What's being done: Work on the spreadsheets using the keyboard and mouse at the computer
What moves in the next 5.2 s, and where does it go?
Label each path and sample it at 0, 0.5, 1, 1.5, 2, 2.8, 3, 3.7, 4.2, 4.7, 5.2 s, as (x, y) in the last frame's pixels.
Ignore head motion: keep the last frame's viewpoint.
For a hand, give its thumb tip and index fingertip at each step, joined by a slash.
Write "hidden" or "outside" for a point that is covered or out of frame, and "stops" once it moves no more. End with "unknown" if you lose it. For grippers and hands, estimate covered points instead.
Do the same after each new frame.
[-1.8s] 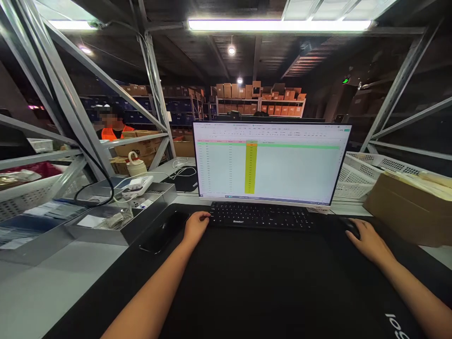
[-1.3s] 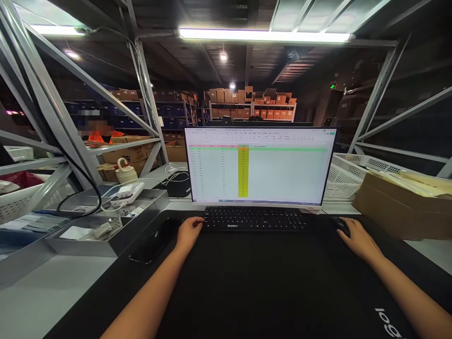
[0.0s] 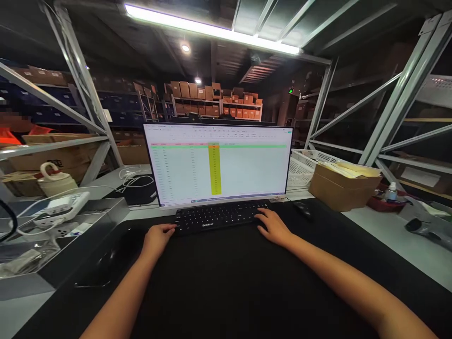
right hand: (261, 229)/(260, 219) (287, 209)/(284, 199) (300, 212)/(298, 204) (300, 213)/(298, 203) (299, 212)/(298, 204) (300, 212)/(298, 204) (301, 212)/(298, 204) (302, 214)/(299, 206) stops

